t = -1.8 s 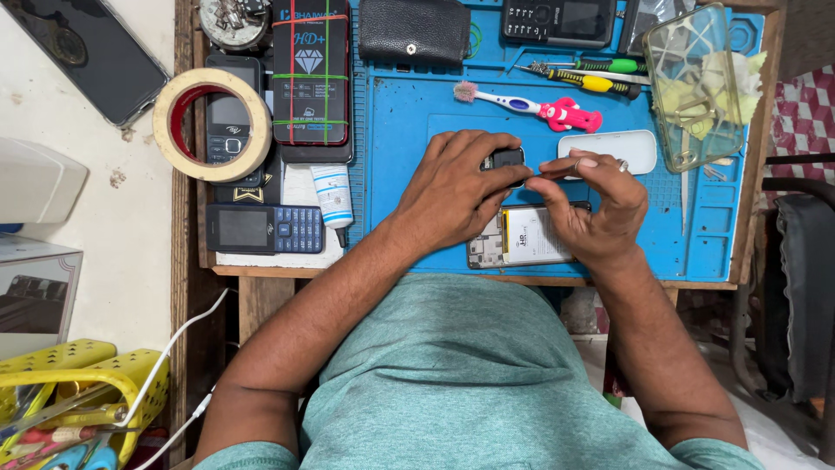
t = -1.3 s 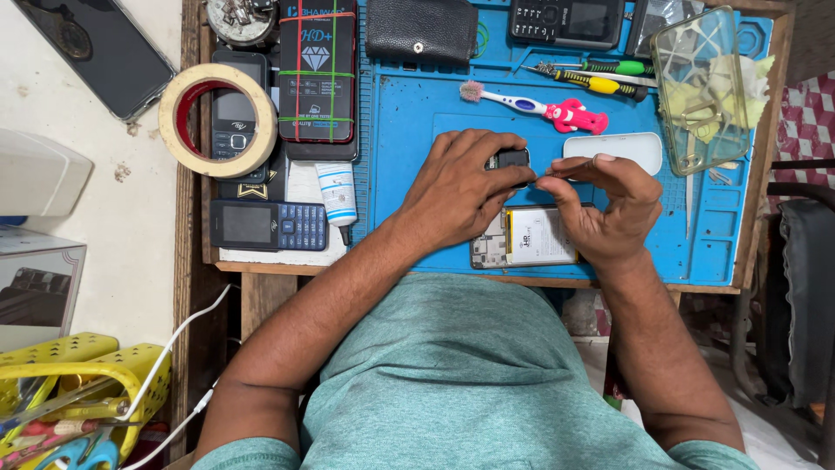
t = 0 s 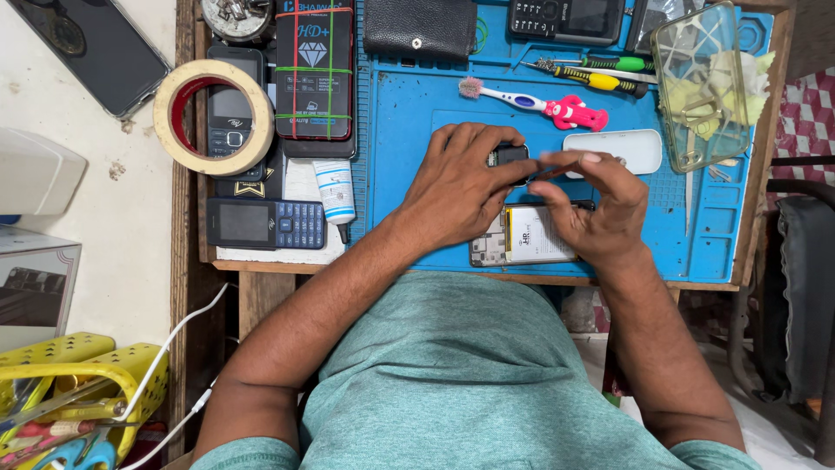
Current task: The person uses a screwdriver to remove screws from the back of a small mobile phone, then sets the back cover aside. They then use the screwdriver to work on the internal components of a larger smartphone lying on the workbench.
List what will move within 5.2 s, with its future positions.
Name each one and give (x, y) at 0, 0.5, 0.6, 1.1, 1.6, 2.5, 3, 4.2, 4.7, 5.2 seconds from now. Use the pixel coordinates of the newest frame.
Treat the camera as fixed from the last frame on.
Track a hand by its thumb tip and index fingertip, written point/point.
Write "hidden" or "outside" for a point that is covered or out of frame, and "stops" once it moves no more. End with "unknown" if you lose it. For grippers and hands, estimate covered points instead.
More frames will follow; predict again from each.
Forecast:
slim metal screwdriver: (556, 168) (565, 174) (566, 174) (563, 176) (570, 175) (518, 208) (550, 205) hidden (569, 180) (583, 176)
small white keypad phone: (497, 158) (500, 170) (499, 171) (501, 173) (452, 261) (452, 261) (452, 261) (504, 190) (508, 179) (515, 175)
left hand: (506, 192)/(534, 168) (511, 197)/(536, 142) (509, 198)/(534, 144) (501, 196)/(539, 132) (634, 354)/(700, 332) (606, 385)/(621, 335) (619, 416)/(631, 345) (514, 207)/(525, 160) (518, 200)/(530, 151) (520, 198)/(534, 151)
right hand: (534, 188)/(588, 163) (545, 178)/(604, 161) (544, 182)/(602, 166) (543, 184)/(588, 166) (548, 181)/(602, 166) (503, 218)/(540, 206) (531, 214)/(581, 200) (550, 188)/(599, 183) (546, 189)/(599, 179) (551, 176)/(609, 166)

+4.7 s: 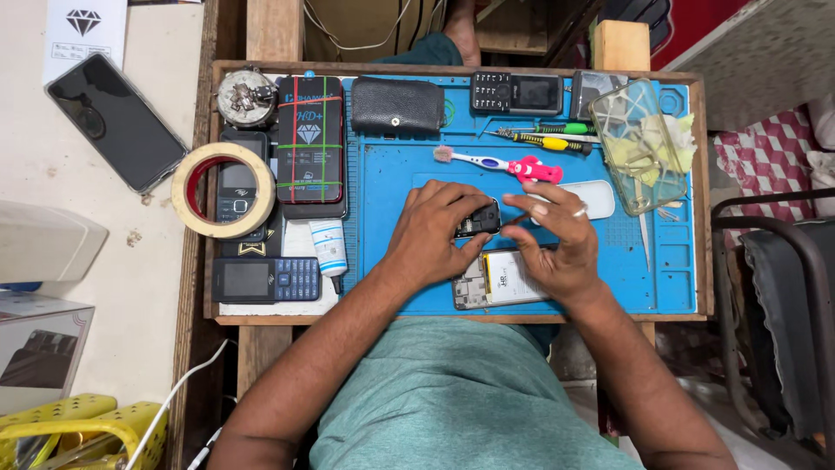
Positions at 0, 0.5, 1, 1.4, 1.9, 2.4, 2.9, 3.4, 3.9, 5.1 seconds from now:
slim metal screwdriver: (521, 218) (523, 215) hidden hidden hidden (521, 211) (516, 216) (522, 208) (625, 190) (592, 252)
small white keypad phone: (472, 221) (477, 217) (484, 215) (479, 217) (478, 210) (469, 213) (465, 214) (465, 214) (478, 207) (444, 187)
left hand: (486, 241)/(489, 201) (487, 239)/(492, 200) (492, 235)/(496, 197) (491, 237)/(495, 197) (487, 233)/(494, 193) (471, 235)/(487, 188) (446, 175)/(465, 159) (440, 173)/(461, 156) (475, 237)/(487, 175) (452, 228)/(440, 149)
right hand: (506, 229)/(539, 212) (507, 218)/(544, 201) (506, 226)/(541, 211) (509, 224)/(537, 208) (502, 216)/(537, 202) (511, 214)/(539, 199) (509, 215)/(534, 203) (504, 213)/(534, 199) (586, 193)/(648, 169) (589, 208)/(595, 206)

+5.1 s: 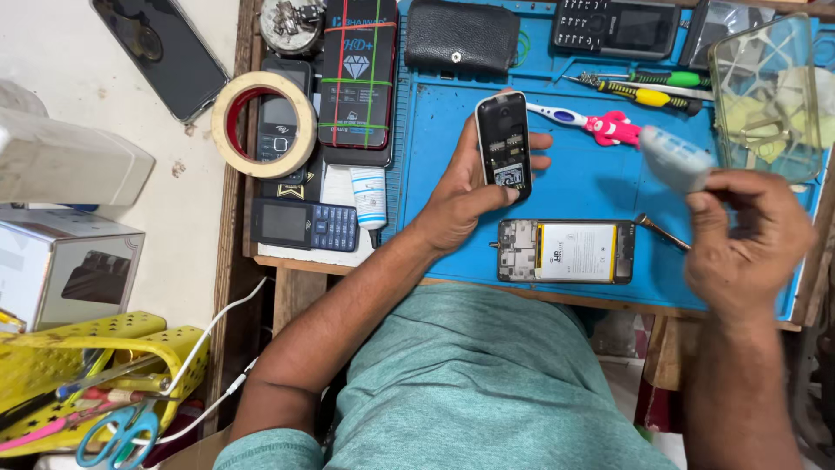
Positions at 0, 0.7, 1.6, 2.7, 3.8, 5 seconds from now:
small white keypad phone: (504, 146) (502, 157) (505, 189) (444, 120) (439, 137) (439, 137)
white phone back cover: (676, 159) (501, 150) (500, 186) hidden hidden hidden
clear patterned phone case: (767, 104) (767, 104) (767, 104) (767, 104) (767, 104) (775, 143)
pale yellow cloth: (779, 120) (779, 120) (779, 120) (796, 126) (625, 180) outside
left hand: (506, 196)/(506, 96) (510, 165)/(511, 117) (492, 168)/(495, 103) (466, 141)/(453, 78) (580, 164)/(629, 126) (730, 139)/(788, 35)
right hand: (684, 190)/(692, 188) (506, 222)/(535, 175) (506, 232)/(525, 196) outside (584, 201)/(582, 163) outside

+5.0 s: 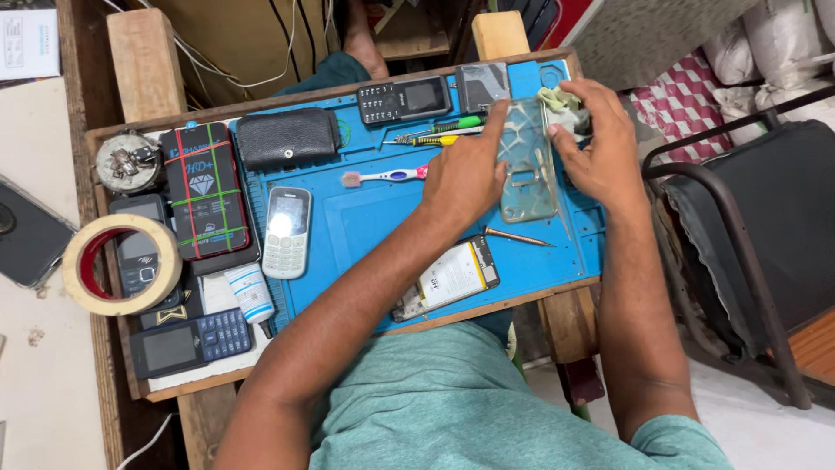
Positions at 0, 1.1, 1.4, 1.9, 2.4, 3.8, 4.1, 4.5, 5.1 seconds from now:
slim metal screwdriver: (517, 236) (517, 236) (517, 236) (517, 236) (517, 236) (517, 236) (479, 253) (476, 247) (456, 232)
clear patterned phone case: (527, 162) (372, 158) (479, 199) (590, 94) (547, 116) (552, 132) stops
pale yellow cloth: (562, 108) (554, 136) stops
metal tweezers: (558, 202) (558, 202) (558, 202) (558, 202) (558, 202) (517, 198) (516, 196) (521, 198) (493, 213)
left hand: (505, 168)/(498, 97) (404, 164)/(436, 145) (448, 182)/(460, 166) (470, 191)/(465, 153) (475, 227)/(483, 223) (388, 201)/(394, 175) (454, 247)/(475, 229) (455, 243)/(465, 235) (442, 230)/(452, 220)
right hand: (558, 127)/(568, 85) (602, 123)/(609, 129) (600, 126)/(607, 128) (627, 121)/(667, 94) (570, 157)/(582, 133) (537, 206)/(539, 191) (535, 199)/(537, 186) (531, 201)/(532, 184) (512, 211)/(510, 196)

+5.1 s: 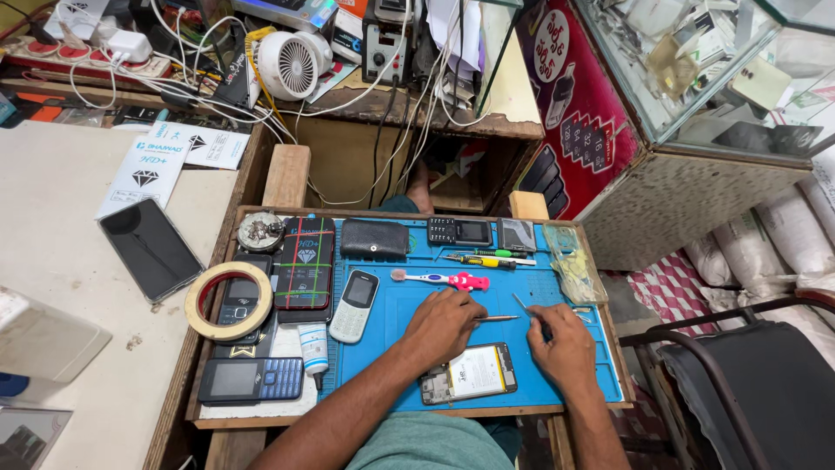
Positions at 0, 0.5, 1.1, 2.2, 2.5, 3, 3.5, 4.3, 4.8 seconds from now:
slim metal screwdriver: (496, 317) (483, 303) (492, 293) (509, 292) (491, 297) (483, 298) (478, 297) (494, 290) (482, 296)
opened smartphone with exposed battery: (468, 373) (468, 373) (468, 373) (451, 348) (451, 352) stops
metal tweezers: (526, 308) (554, 301) (535, 293) stops
left hand: (474, 324)/(483, 317) (460, 320)/(471, 308) (477, 341)/(473, 294) (447, 383)/(445, 326) (448, 383)/(447, 328) (450, 386)/(447, 330) stops
right hand: (534, 319)/(534, 306) (557, 318)/(558, 306) (504, 313)/(507, 306) (510, 322)/(541, 303) (499, 322)/(526, 303) (493, 325)/(514, 304) (487, 329)/(504, 308) (491, 326)/(510, 305) (491, 325)/(501, 308)

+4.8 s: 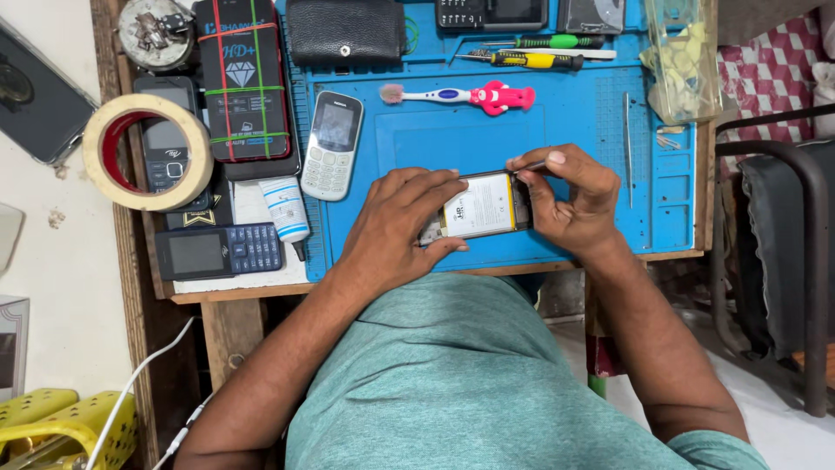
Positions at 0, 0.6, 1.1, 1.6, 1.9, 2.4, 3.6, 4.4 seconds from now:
slim metal screwdriver: (532, 166) (541, 161) (546, 158) (541, 163) (540, 164) (587, 144) (554, 156) (542, 156)
right hand: (524, 169)/(551, 153) (529, 170)/(570, 146) (534, 167)/(577, 145) (524, 177)/(567, 154) (524, 176)/(567, 155) (557, 151)/(621, 130) (526, 167)/(583, 147) (527, 167)/(571, 145)

